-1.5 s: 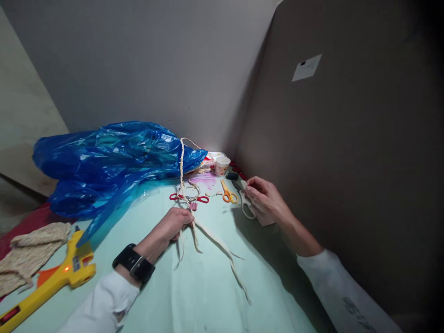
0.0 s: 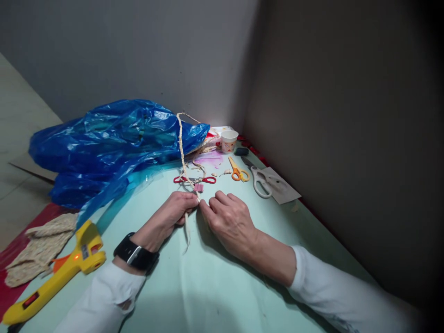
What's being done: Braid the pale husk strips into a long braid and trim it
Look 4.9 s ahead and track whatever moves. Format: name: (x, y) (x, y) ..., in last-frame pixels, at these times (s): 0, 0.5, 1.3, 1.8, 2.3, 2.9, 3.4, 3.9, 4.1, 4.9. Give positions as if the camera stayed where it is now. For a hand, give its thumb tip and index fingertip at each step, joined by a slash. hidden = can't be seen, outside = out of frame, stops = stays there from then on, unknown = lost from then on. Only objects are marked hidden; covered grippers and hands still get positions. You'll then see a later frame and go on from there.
left hand: (200, 205)/(190, 206) (200, 206)/(192, 207) (206, 201)/(198, 207) (204, 198)/(203, 205) (203, 200)/(203, 206) (201, 204)/(198, 210) (201, 208)/(197, 210) (199, 203)/(198, 207) (198, 206)/(195, 208) (195, 201)/(194, 211)
right hand: (209, 207)/(208, 211) (207, 211)/(206, 214) (208, 201)/(206, 195) (200, 205)/(203, 211) (210, 204)/(205, 202) (211, 204)/(208, 205) (205, 228)/(195, 224) (195, 239)/(190, 235) (194, 241)/(194, 245) (202, 201)/(204, 211)

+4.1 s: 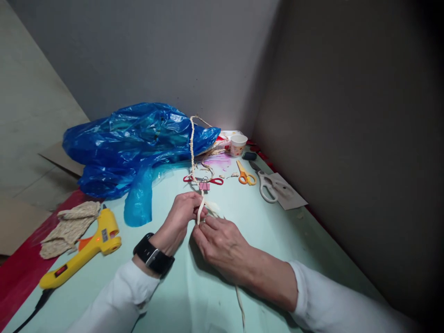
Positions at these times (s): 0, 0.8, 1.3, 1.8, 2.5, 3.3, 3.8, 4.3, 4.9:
left hand: (206, 204)/(203, 206) (203, 199)/(202, 209) (202, 203)/(205, 207) (205, 213)/(206, 215) (204, 221)/(210, 220) (192, 198)/(192, 199) (210, 206)/(208, 199) (209, 199)/(205, 202) (210, 200)/(206, 206)
right hand: (201, 236)/(200, 240) (210, 200)/(211, 210) (205, 198)/(213, 208) (206, 200)/(207, 211) (206, 198)/(202, 208) (208, 199)/(204, 208) (207, 198)/(211, 208) (208, 196)/(209, 201) (212, 201)/(213, 206)

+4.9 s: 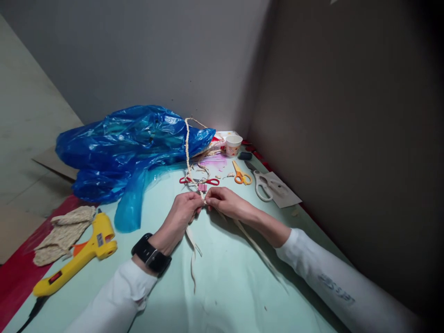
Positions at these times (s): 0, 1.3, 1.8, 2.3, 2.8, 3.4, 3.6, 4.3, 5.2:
left hand: (206, 200)/(201, 207) (205, 203)/(202, 202) (208, 201)/(205, 203) (206, 203)/(204, 202) (206, 205)/(204, 204) (202, 205)/(203, 206) (202, 202)/(202, 205) (205, 206)/(202, 200) (197, 204)/(198, 212)
right hand: (208, 202)/(209, 206) (211, 197)/(211, 201) (214, 204)/(210, 203) (211, 203)/(208, 202) (214, 202)/(209, 199) (208, 206)/(203, 206) (200, 213)/(200, 203) (204, 200)/(206, 211) (203, 202)/(201, 214)

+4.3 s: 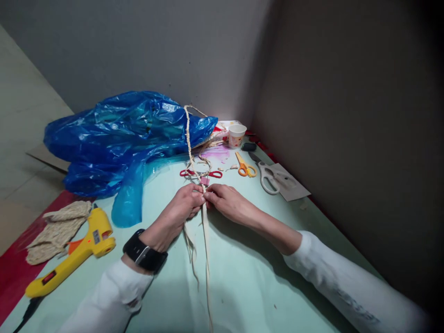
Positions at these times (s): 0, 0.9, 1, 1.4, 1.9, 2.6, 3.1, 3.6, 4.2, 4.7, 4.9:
left hand: (208, 200)/(205, 194) (199, 198)/(201, 207) (203, 201)/(206, 209) (207, 194)/(206, 204) (212, 199)/(209, 199) stops
right hand: (207, 194)/(209, 205) (206, 196)/(204, 208) (207, 196)/(204, 207) (208, 194)/(208, 202) (211, 197)/(210, 204) (213, 196)/(211, 191) (211, 199)/(212, 198) stops

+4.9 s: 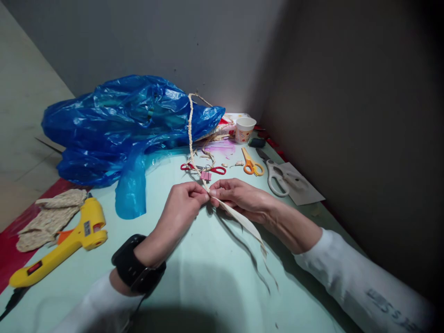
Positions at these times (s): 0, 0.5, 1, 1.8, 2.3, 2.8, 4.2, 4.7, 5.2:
left hand: (210, 197)/(209, 199) (210, 195)/(208, 194) (214, 199)/(206, 191) (207, 202)/(204, 193) (211, 197)/(206, 194) (207, 194)/(202, 187) (204, 191)/(203, 203) (204, 193)/(206, 207) (200, 206)/(203, 208)

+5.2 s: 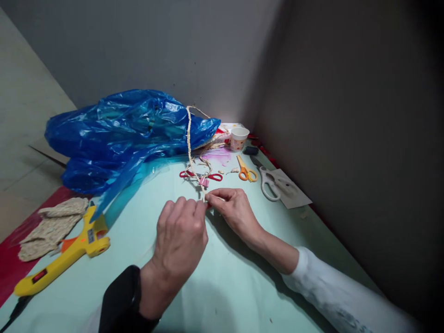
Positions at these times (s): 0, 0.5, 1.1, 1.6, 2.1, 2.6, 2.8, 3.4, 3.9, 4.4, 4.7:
left hand: (199, 212)/(202, 213) (205, 201)/(205, 203) (213, 199)/(211, 205) (208, 201)/(211, 211) (205, 196)/(204, 209) (210, 198)/(206, 211) (211, 201)/(212, 210) (205, 199)/(207, 213) (203, 202)/(200, 217) (198, 203)/(202, 214) (198, 204)/(201, 217)
right hand: (210, 197)/(205, 206) (209, 196)/(212, 208) (213, 194)/(215, 209) (214, 196)/(215, 210) (214, 202)/(212, 214) (218, 211)/(213, 212) (216, 214)/(211, 217) (211, 199)/(208, 201) (208, 207)/(206, 209) (203, 202)/(204, 212) (202, 196)/(197, 209)

